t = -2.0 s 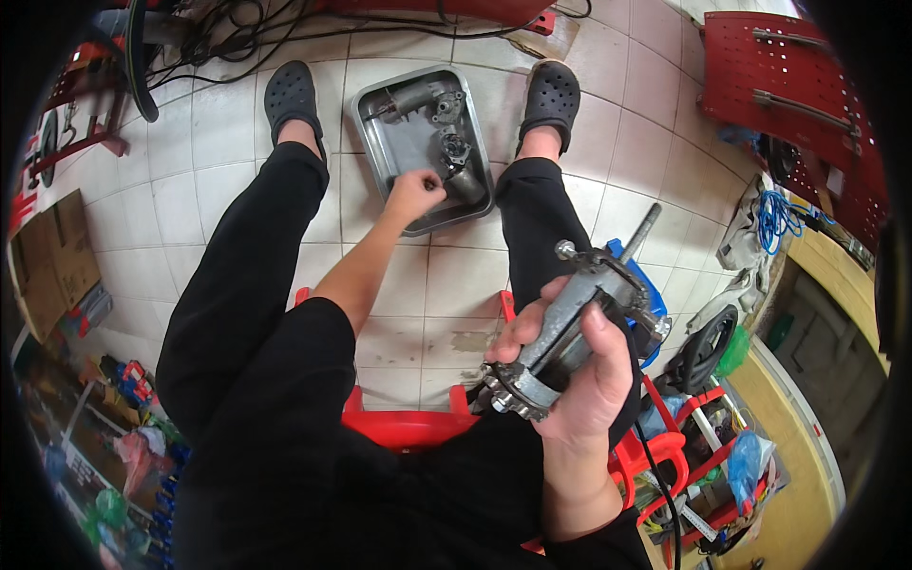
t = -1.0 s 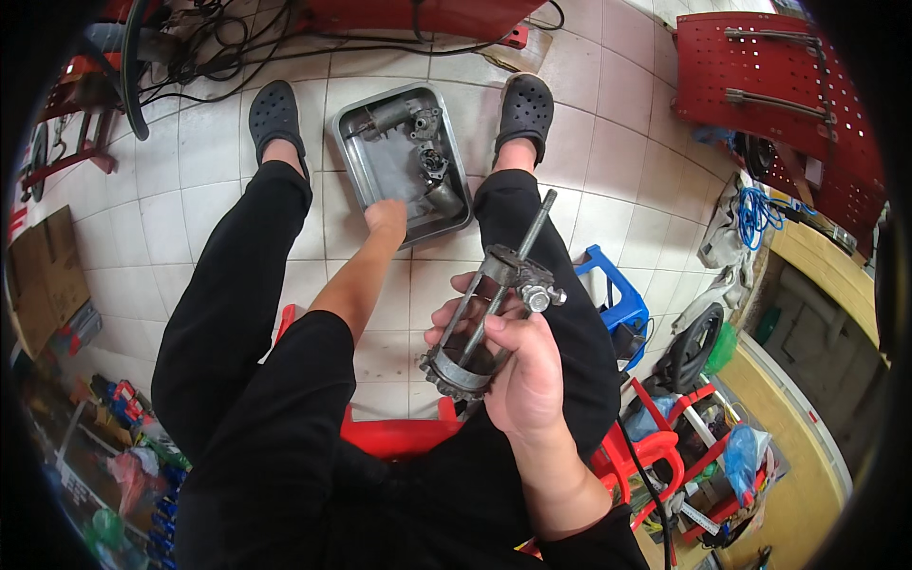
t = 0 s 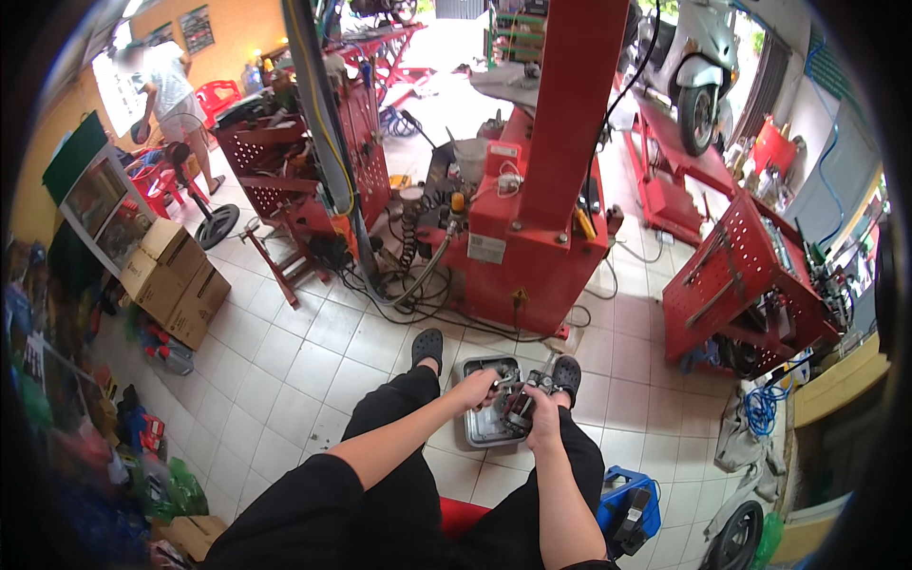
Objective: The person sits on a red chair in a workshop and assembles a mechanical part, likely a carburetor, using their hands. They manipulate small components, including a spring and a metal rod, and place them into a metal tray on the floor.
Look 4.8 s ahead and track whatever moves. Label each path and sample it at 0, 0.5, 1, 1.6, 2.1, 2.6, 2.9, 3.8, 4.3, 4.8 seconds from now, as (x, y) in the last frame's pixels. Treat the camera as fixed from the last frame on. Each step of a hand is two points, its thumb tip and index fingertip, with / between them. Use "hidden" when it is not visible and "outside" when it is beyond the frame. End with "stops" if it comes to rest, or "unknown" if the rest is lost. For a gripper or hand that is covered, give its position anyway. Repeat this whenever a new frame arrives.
cylindrical metal assembly with protruding rod: (524, 402) (501, 416) (505, 408) stops
small silver bolt: (502, 383) (475, 393) stops
left hand: (497, 376)/(498, 391) (484, 398)/(486, 403) (490, 398)/(492, 398) (468, 387)/(473, 383) (474, 387)/(475, 381) (478, 390)/(478, 388) (477, 391)/(476, 394) (476, 388)/(476, 395) (477, 391)/(476, 399) (475, 391)/(480, 387)
right hand: (528, 387)/(518, 387) (493, 402)/(492, 401) (496, 396)/(494, 393) stops

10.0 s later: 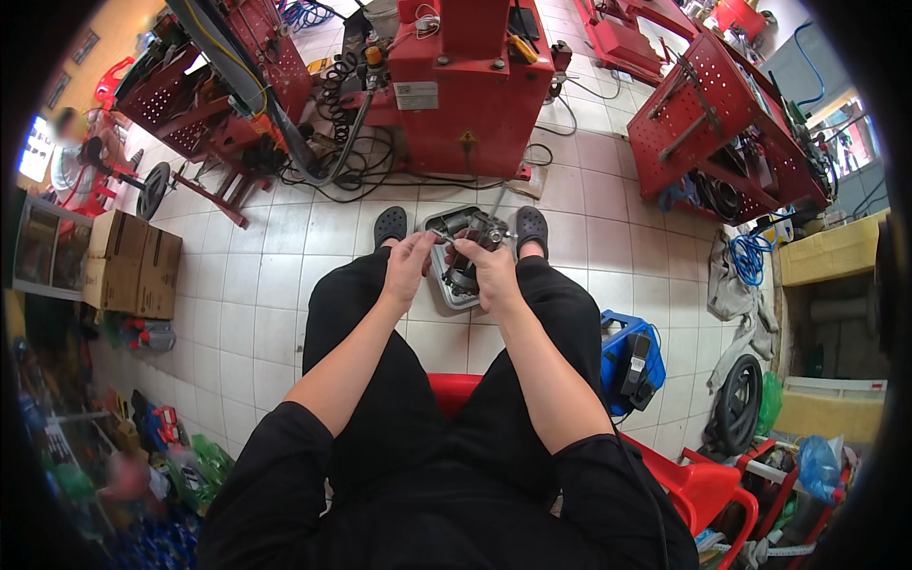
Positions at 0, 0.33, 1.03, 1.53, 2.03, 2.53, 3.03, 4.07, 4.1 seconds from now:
cylindrical metal assembly with protruding rod: (476, 247) (479, 251) (459, 265) (457, 267) (461, 261) (464, 261) (469, 257) (463, 262) (463, 262)
left hand: (433, 240)/(443, 243) (425, 237)/(438, 244) (421, 234)/(423, 244) (424, 234)/(425, 245) (422, 234)/(422, 243) (422, 231)/(424, 239) (421, 230)/(425, 238) (424, 236)/(425, 245) (427, 238)/(426, 246)
right hand: (459, 242)/(460, 237) (460, 242)/(460, 238) (447, 252)/(439, 246) (441, 258)/(437, 254) (444, 258)/(440, 248) (447, 260)/(441, 248) (454, 248)/(451, 244) (458, 254)/(446, 252) (459, 254)/(446, 252)

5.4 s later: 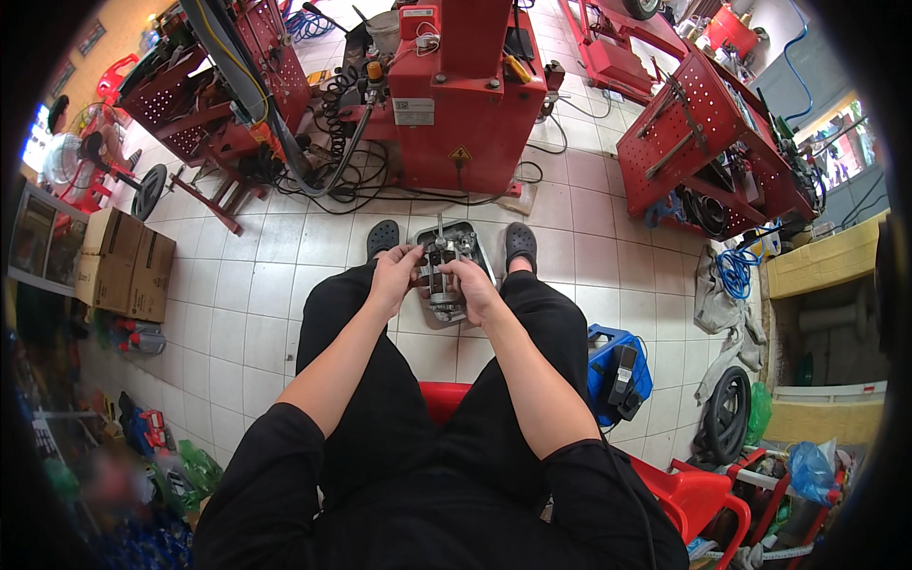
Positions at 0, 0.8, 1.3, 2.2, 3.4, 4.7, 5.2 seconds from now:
cylindrical metal assembly with protruding rod: (442, 275) (455, 270) (458, 268) (463, 270) (441, 270) (440, 272) (448, 274)
small silver bolt: hidden (397, 250) (392, 251) (393, 252) (394, 261) (406, 257) (430, 253)
left hand: (419, 247)/(421, 249) (417, 262)/(409, 249) (414, 262)/(402, 247) (420, 255)/(406, 252) (428, 255)/(408, 258) (430, 258)/(416, 256) (439, 258)/(432, 246)
right hand: (442, 265)/(434, 260) (453, 259)/(440, 259) (443, 260)/(445, 257) (459, 261)/(452, 259) (443, 266)/(460, 253) (448, 256)/(450, 261) (454, 252)/(454, 258)

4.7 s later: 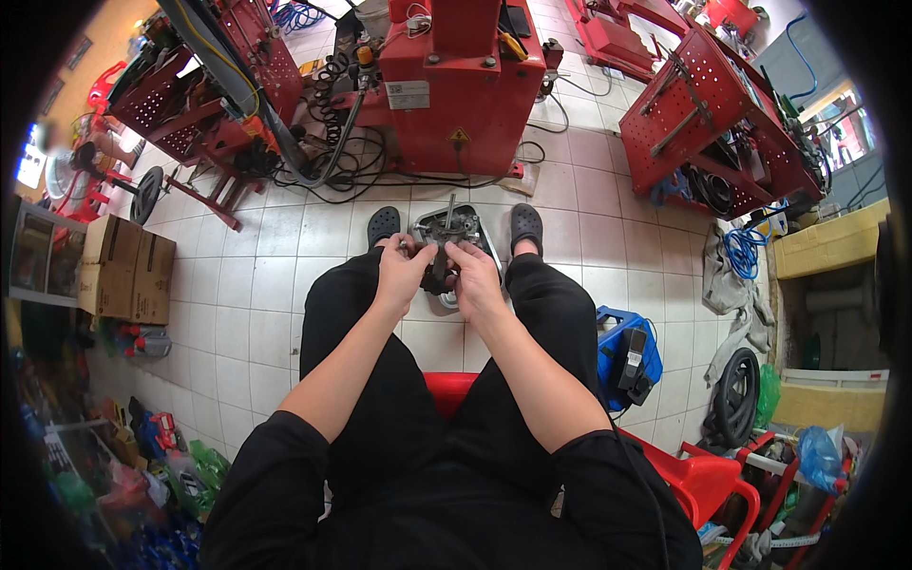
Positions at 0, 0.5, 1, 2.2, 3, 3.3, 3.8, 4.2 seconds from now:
small silver bolt: (405, 245) (428, 241) (430, 247) (439, 236) (425, 255) (428, 251) stops
left hand: (429, 245)/(415, 244) (438, 245)/(430, 233) (441, 249)/(437, 236) (444, 249)/(442, 228) (445, 251)/(437, 243) (445, 250)/(441, 240) (447, 253)/(450, 238) (444, 249)/(440, 235)

